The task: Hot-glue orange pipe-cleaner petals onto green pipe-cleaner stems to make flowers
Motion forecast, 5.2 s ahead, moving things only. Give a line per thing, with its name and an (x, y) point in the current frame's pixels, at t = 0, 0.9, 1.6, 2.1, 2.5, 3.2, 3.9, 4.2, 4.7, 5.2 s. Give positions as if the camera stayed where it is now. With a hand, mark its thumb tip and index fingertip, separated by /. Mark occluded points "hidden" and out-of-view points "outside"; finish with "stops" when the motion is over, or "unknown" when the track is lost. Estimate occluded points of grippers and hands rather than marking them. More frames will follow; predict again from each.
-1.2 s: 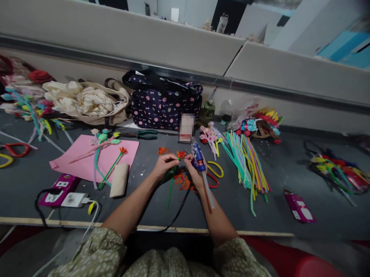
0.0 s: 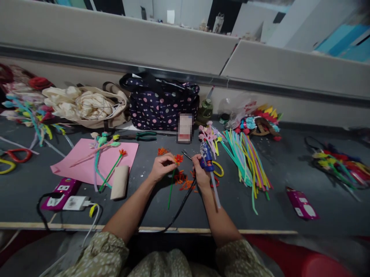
blue hot glue gun: (206, 158) (196, 158) (198, 157) (199, 157) (198, 155) (199, 157) (200, 158) (195, 164) (198, 166) (202, 174)
orange pipe-cleaner flower with green stem: (172, 166) (169, 168) (170, 169) (167, 164) (168, 163) (168, 164) (166, 166) (164, 161) stops
left hand: (178, 165)/(176, 165) (178, 158)/(171, 162) (178, 160)/(170, 163) (173, 153)/(171, 159) (172, 155)/(171, 157) (172, 155)/(168, 157) (170, 153)/(167, 155) (167, 151)/(163, 151) stops
right hand: (194, 157)/(195, 158) (184, 161)/(185, 161) (186, 159)/(187, 160) (188, 158)/(190, 158) (189, 157)/(191, 159) unknown

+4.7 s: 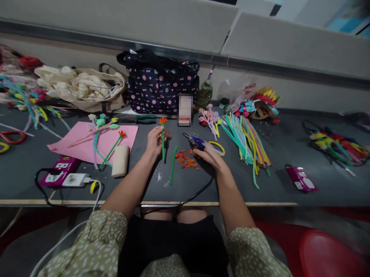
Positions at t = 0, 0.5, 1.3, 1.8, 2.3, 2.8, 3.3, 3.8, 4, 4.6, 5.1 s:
blue hot glue gun: (199, 144) (203, 151) (206, 160) (203, 135) (203, 137) (200, 140) (199, 141) (198, 141) stops
orange pipe-cleaner flower with green stem: (163, 138) (165, 140) (168, 142) (169, 144) (169, 143) (171, 143) (172, 146) (171, 145) (171, 145) (174, 146) (175, 147)
left hand: (165, 127)/(162, 129) (167, 128)/(165, 130) (171, 132)/(169, 133) (173, 133)/(171, 135) (173, 132)/(171, 134) (176, 133)/(173, 134) (177, 134)/(174, 136) (175, 132)/(173, 134) (176, 133)/(173, 135) (178, 135)/(175, 136) (179, 135)/(177, 137)
right hand: (194, 149)/(195, 150) (197, 156)/(198, 154) (197, 164)/(200, 162) (192, 140)/(194, 142) (194, 139)/(192, 146) (191, 141)/(190, 148) (189, 142)/(188, 149) (189, 142)/(188, 149) (189, 142)/(188, 149) (186, 143)/(187, 150) (185, 144)/(187, 150)

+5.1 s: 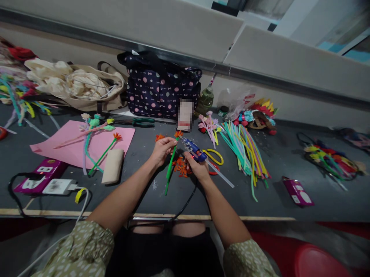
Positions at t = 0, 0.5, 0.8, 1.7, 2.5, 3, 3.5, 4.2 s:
blue hot glue gun: (195, 151) (195, 151) (194, 151) (194, 152) (196, 150) (200, 147) (192, 150) (182, 151)
orange pipe-cleaner flower with green stem: (173, 155) (173, 155) (173, 155) (174, 155) (172, 153) (167, 153) stops
left hand: (178, 142)/(175, 143) (178, 142)/(175, 143) (178, 142)/(175, 143) (178, 142)/(175, 143) (175, 140)/(173, 141) (175, 140)/(172, 142) (174, 140)/(172, 142) (171, 139)/(169, 140)
right hand: (184, 151)/(185, 157) (184, 152)/(187, 161) (183, 152)/(187, 161) (182, 153)/(187, 162) (186, 151)/(189, 160) (190, 152)/(193, 152) (189, 157)/(189, 153) (183, 157)/(183, 155)

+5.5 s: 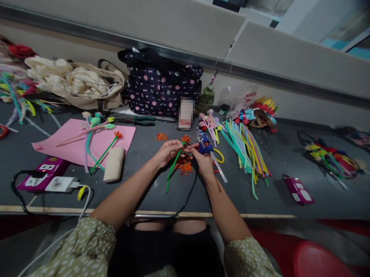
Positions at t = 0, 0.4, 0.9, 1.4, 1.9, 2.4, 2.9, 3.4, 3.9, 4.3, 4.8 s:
blue hot glue gun: (205, 144) (206, 143) (204, 144) (203, 145) (203, 143) (207, 144) (205, 145) (202, 146) (199, 147) (198, 147) (196, 149)
left hand: (184, 145)/(181, 147) (184, 146)/(181, 147) (185, 146)/(181, 148) (184, 147)/(181, 148) (185, 147)/(181, 148) (185, 148)/(182, 150) (185, 150)/(183, 151) (185, 152)/(183, 152) (185, 152)/(183, 153) stops

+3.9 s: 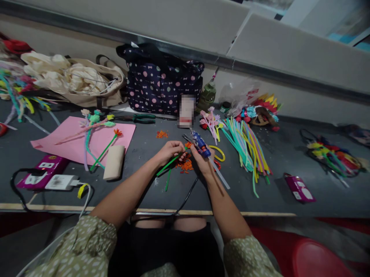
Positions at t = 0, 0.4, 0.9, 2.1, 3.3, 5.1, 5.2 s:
orange pipe-cleaner flower with green stem: (173, 159) (174, 160) (173, 160) (174, 155) (174, 160) (176, 151) (176, 151)
left hand: (185, 150)/(183, 151) (186, 151)/(184, 151) (185, 153)/(184, 153) (182, 143)/(180, 145) (187, 151)/(184, 153) (180, 138)/(177, 139) (180, 138)/(177, 139)
right hand: (192, 146)/(193, 149) (191, 147)/(192, 149) (190, 151)/(191, 149) (192, 145)/(193, 146) (192, 146)/(193, 148) (184, 150)/(186, 153) (184, 150)/(186, 154)

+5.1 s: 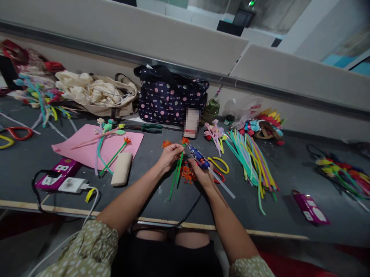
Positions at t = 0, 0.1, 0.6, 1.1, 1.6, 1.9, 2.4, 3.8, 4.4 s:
blue hot glue gun: (199, 158) (199, 158) (199, 159) (199, 159) (198, 159) (197, 159) (206, 154) (195, 158) (201, 155)
orange pipe-cleaner flower with green stem: (181, 160) (181, 160) (181, 160) (181, 160) (181, 160) (181, 160) (175, 157) (171, 157) (174, 157)
left hand: (186, 148)/(183, 149) (186, 148)/(183, 149) (186, 148)/(183, 149) (186, 148)/(183, 149) (186, 148)/(183, 149) (185, 147)/(183, 149) (179, 144)/(177, 145) (175, 143)/(173, 144) (180, 146)/(178, 147)

